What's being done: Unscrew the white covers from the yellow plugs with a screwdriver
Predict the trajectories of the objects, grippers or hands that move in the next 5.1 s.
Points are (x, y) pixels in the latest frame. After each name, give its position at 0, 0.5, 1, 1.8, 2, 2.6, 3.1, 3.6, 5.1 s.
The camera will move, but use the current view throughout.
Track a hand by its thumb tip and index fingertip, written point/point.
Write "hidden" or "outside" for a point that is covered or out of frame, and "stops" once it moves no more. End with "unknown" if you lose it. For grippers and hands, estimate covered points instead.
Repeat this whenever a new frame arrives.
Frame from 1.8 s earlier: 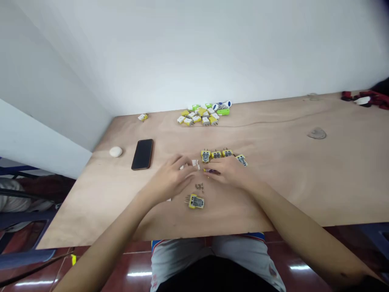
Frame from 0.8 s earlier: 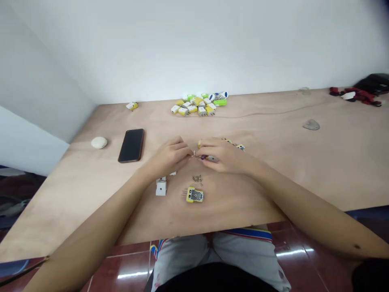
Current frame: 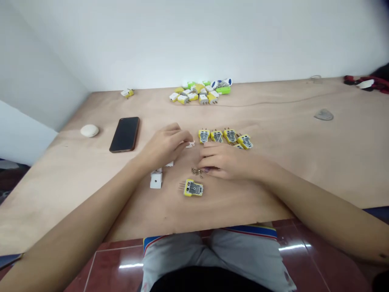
purple-handled screwdriver: (208, 170) (209, 161) (209, 161) (208, 160) (212, 158) (206, 169) (207, 169) (206, 166) (214, 144)
small white plastic clamp: (191, 144) (192, 143) (191, 143) (192, 143) (193, 143) (193, 144) (193, 145) (193, 144) (194, 136)
left hand: (187, 141)/(190, 144) (187, 142)/(189, 146) (186, 140)/(187, 145) (189, 144)/(193, 144) (190, 144)/(193, 144) (190, 146)/(194, 146) (191, 145)/(194, 147) (191, 145)/(194, 146) (198, 140)/(194, 139)
right hand: (201, 170)/(198, 172) (203, 162)/(204, 166) (200, 162)/(189, 166) (201, 157)/(200, 162) (203, 156)/(204, 161) (199, 165)/(195, 172) (199, 165)/(195, 172) (199, 165)/(201, 169) (205, 143)/(196, 145)

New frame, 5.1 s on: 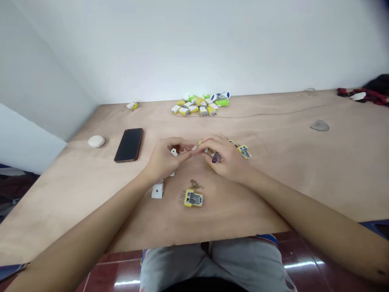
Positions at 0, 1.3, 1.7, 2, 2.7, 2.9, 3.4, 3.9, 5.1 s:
purple-handled screwdriver: (214, 156) (219, 151) (219, 151) (218, 151) (221, 154) (221, 152) (220, 154) stops
left hand: (199, 151)/(195, 150) (205, 151)/(200, 152) (205, 153)/(199, 153) (202, 155)/(199, 155) (200, 153)/(197, 155) (196, 174)/(197, 174) (194, 181)/(196, 186) (199, 169)/(197, 171) (198, 154)/(200, 150)
right hand: (205, 154)/(197, 156) (199, 152)/(203, 152) (199, 152)/(203, 152) (199, 154)/(204, 154) (202, 151)/(200, 152) (202, 148)/(202, 149) (200, 151)/(202, 153) stops

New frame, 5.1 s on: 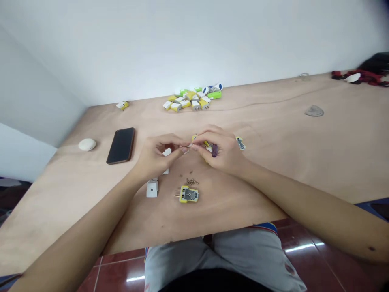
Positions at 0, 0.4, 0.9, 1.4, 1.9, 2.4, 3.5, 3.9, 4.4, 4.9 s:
purple-handled screwdriver: (213, 149) (213, 150) (212, 153) (212, 154) (214, 154) (215, 156) (215, 191) stops
small white plastic clamp: (188, 148) (190, 149) (188, 149) (189, 151) (192, 154) (188, 154) (191, 200) hidden hidden hidden
left hand: (189, 149)/(191, 146) (192, 152)/(190, 150) (187, 155)/(188, 153) (190, 157)/(190, 154) (191, 163)/(191, 156) (190, 162)/(183, 163) (188, 206)/(189, 195) (187, 206)/(190, 198) (189, 208)/(193, 207) (187, 206)/(192, 207)
right hand: (193, 146)/(194, 148) (193, 148)/(193, 151) (193, 151)/(191, 153) (194, 153)/(191, 154) (195, 154)/(193, 155) (194, 156)/(195, 159) (194, 201)/(194, 203) stops

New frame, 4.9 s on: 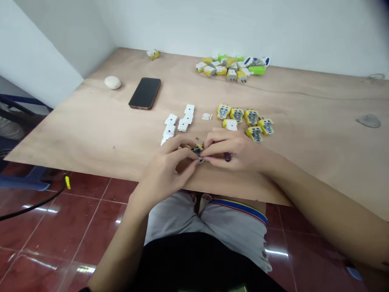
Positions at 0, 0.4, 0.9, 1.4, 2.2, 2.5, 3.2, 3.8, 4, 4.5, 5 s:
purple-handled screwdriver: (227, 157) (223, 155) (217, 152) (221, 152) (224, 156) (234, 146) (226, 114) (221, 128) (223, 121) (219, 122) (215, 123)
right hand: (206, 157)/(203, 162) (204, 157)/(204, 162) (206, 158)/(204, 161) (205, 159)/(204, 160) (204, 160)/(206, 165) (211, 149)/(209, 153) (234, 75)/(221, 115) (228, 102)/(214, 132) (229, 101)/(198, 127) (226, 112)/(206, 136) (220, 111)/(195, 134)

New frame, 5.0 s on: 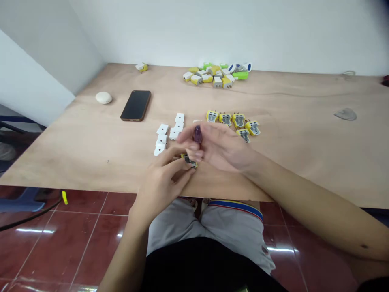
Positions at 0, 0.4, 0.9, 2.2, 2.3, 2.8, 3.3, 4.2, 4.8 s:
open yellow plug: (190, 161) (189, 161) (190, 161) (196, 170) (195, 167) (197, 171) (196, 169) (193, 165) (193, 166)
purple-handled screwdriver: (198, 135) (197, 145) hidden (208, 148) (204, 158) (206, 154) (206, 153) (209, 133) (209, 137)
left hand: (193, 169)/(194, 170) (193, 170)/(195, 168) (192, 169)/(193, 168) (192, 176)/(200, 161) (188, 172)/(200, 161) (197, 180)/(199, 165) (196, 176)/(196, 164) (195, 173)/(193, 161) (194, 173)/(192, 163)
right hand: (199, 125)/(182, 146) (201, 133)/(187, 153) (202, 136)/(195, 157) (208, 129)/(204, 150) (212, 123)/(200, 147) (211, 125)/(209, 150) (212, 115)/(209, 145) (212, 114)/(204, 143) (213, 128)/(201, 150)

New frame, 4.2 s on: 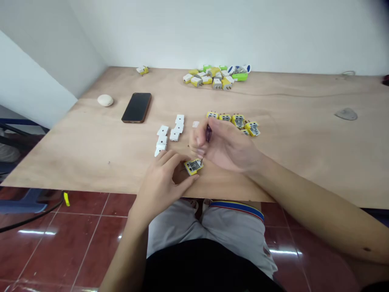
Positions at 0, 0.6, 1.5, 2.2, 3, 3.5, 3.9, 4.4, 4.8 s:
open yellow plug: (193, 166) (194, 167) (194, 166) (195, 169) (196, 174) stops
purple-handled screwdriver: (208, 135) (208, 139) (209, 139) (206, 154) (208, 157) (208, 153) (210, 144) (211, 146) (213, 149)
left hand: (195, 174)/(193, 162) (194, 173)/(192, 164) (194, 174)/(193, 163) (196, 176)/(194, 161) (200, 183)/(191, 171) (198, 178)/(194, 167) (194, 176)/(201, 167) (199, 182)/(193, 172) (194, 176)/(200, 170)
right hand: (210, 116)/(203, 144) (212, 129)/(200, 151) (211, 130)/(193, 150) (204, 150)/(194, 159) (201, 153)/(196, 163) (209, 134)/(202, 165) (212, 130)/(197, 160) (208, 158)/(207, 179) (220, 135)/(195, 173)

